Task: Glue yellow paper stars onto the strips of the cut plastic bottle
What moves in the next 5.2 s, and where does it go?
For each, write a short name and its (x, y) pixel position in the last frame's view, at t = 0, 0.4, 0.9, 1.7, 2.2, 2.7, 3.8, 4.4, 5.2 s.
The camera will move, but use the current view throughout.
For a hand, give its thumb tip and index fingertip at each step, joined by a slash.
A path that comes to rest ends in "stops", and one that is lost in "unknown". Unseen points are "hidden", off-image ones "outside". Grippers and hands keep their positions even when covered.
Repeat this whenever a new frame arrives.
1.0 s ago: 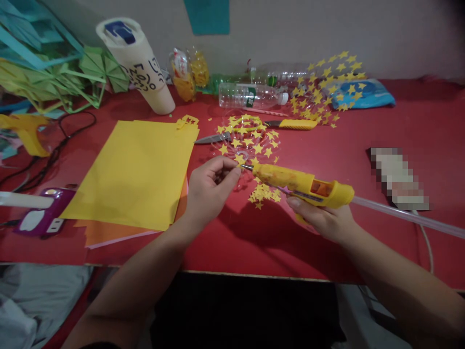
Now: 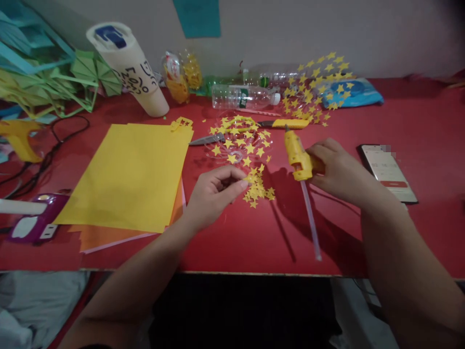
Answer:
yellow hot glue gun: (301, 162) (291, 167) stops
yellow paper star: (248, 179) (252, 187) (258, 191) (248, 173) (246, 170) (244, 172) (243, 169) hidden hidden
left hand: (246, 182)/(246, 185) (252, 191)/(251, 192) (253, 190)/(254, 197) (236, 173)/(242, 168) (239, 173)/(244, 167) (242, 175)/(245, 170) (239, 171)/(242, 170) (235, 169)/(241, 167) (226, 157)/(226, 143)
right hand: (306, 169)/(303, 164) (297, 173)/(287, 165) (267, 189)/(265, 195) (252, 176)/(251, 178) (250, 173)/(251, 177) (250, 172)/(249, 175) (248, 171)/(247, 172) (257, 162)/(256, 163) (249, 177)/(240, 177)

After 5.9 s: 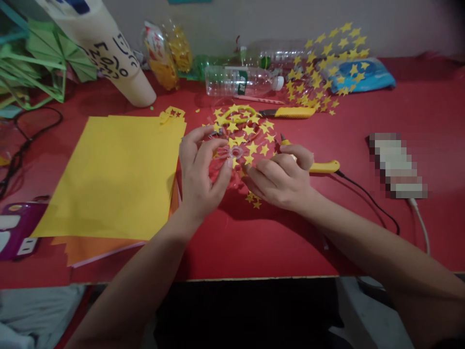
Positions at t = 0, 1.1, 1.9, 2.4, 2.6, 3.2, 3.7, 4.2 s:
yellow paper star: hidden hidden hidden hidden hidden (264, 185) (267, 192) (255, 182)
left hand: (233, 160)/(232, 144) (231, 160)/(231, 144) (227, 158)/(229, 148) (235, 170)/(241, 161) (250, 187)/(257, 184) (265, 189)/(260, 203) (267, 193)/(266, 203) (253, 185)/(251, 196)
right hand: (250, 171)/(245, 176) (273, 151)/(270, 149) (294, 134)/(286, 135) (264, 180)/(266, 183) (267, 180)/(267, 186) (273, 183)/(272, 186) (271, 195)/(269, 195) (311, 172)/(303, 161)

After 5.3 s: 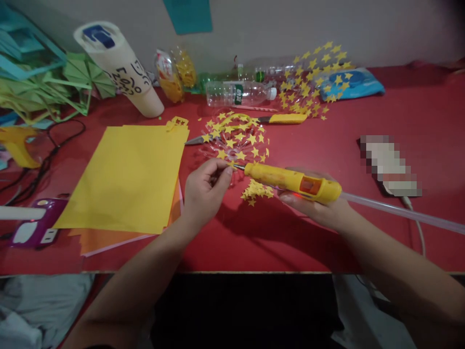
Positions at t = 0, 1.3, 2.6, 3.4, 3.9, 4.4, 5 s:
yellow hot glue gun: (298, 183) (295, 183) (293, 185) (290, 171) (285, 163) stops
yellow paper star: (232, 166) (232, 166) (232, 165) (249, 181) (257, 189) (259, 177) (249, 174)
left hand: (230, 169)/(232, 176) (230, 170)/(231, 178) (230, 171)/(234, 176) (248, 184)/(250, 190) (255, 191)/(254, 201) (249, 175)/(249, 166) (241, 166)/(243, 166)
right hand: (273, 194)/(277, 194) (270, 194)/(280, 196) (269, 195)/(287, 198) (303, 175)/(292, 165) (264, 189)/(263, 196) (264, 175)/(269, 183) (254, 177)/(250, 180)

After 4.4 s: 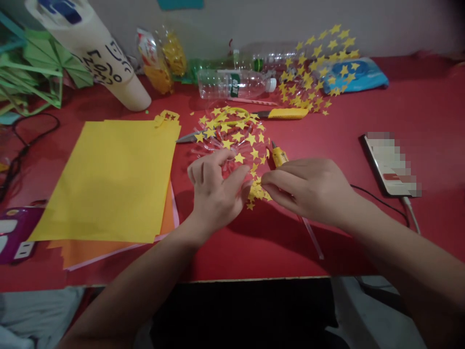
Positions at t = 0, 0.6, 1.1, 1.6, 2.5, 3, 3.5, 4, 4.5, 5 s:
cut plastic bottle with star-tipped strips: (232, 142) (234, 140) (232, 141) (231, 141) (231, 142) (233, 140) (232, 140) (232, 138) (245, 139) (249, 135)
yellow paper star: (259, 182) (248, 179) (237, 179) hidden hidden (245, 185) (247, 179) (245, 180) (244, 182) hidden
left hand: (249, 180)/(248, 170) (240, 170)/(242, 169) (235, 173)/(239, 174) (223, 188)/(228, 180) (237, 182)/(242, 181) (238, 181)/(245, 175) (236, 186)/(247, 176) (237, 184)/(246, 177) (236, 189)/(245, 179) (224, 163)/(224, 150)
right hand: (266, 182)/(271, 188) (254, 182)/(250, 186) (248, 193)/(244, 195) (252, 189)/(247, 192) (250, 183)/(246, 189) (250, 189)/(249, 190) (249, 184)/(249, 188) (247, 179)/(246, 182) (245, 181)/(246, 185) (253, 175)/(253, 179)

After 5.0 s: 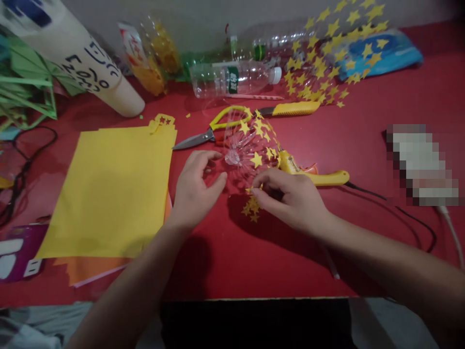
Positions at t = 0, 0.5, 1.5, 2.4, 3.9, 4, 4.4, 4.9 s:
cut plastic bottle with star-tipped strips: (248, 147) (247, 146) (201, 185) (205, 171) (238, 176) (241, 179) (234, 179) (229, 174)
left hand: (223, 173)/(223, 159) (239, 166)/(228, 155) (226, 189)/(213, 182) (226, 182)/(213, 174) (246, 198)/(232, 182) (246, 196)/(233, 183) (243, 193)/(227, 185) (241, 195)/(227, 184)
right hand: (255, 189)/(256, 193) (267, 175)/(270, 180) (229, 240)/(219, 249) (231, 218)/(223, 220) (250, 205)/(250, 208) (253, 204)/(251, 207) (255, 205)/(246, 199) (245, 210)/(245, 213)

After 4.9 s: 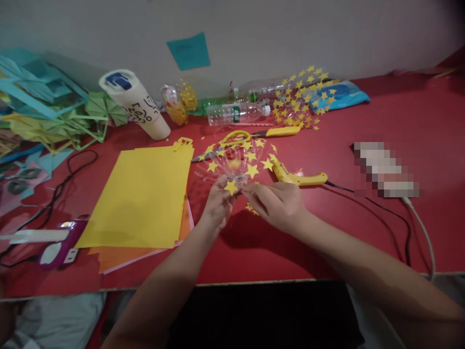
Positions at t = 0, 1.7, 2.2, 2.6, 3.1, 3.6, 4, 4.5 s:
right hand: (248, 192)/(249, 197) (261, 149)/(257, 144) (256, 153)/(255, 147) (254, 152)/(253, 148) (254, 149)/(256, 141) (253, 137)/(253, 133) (267, 201)/(270, 206) (263, 199)/(264, 206)

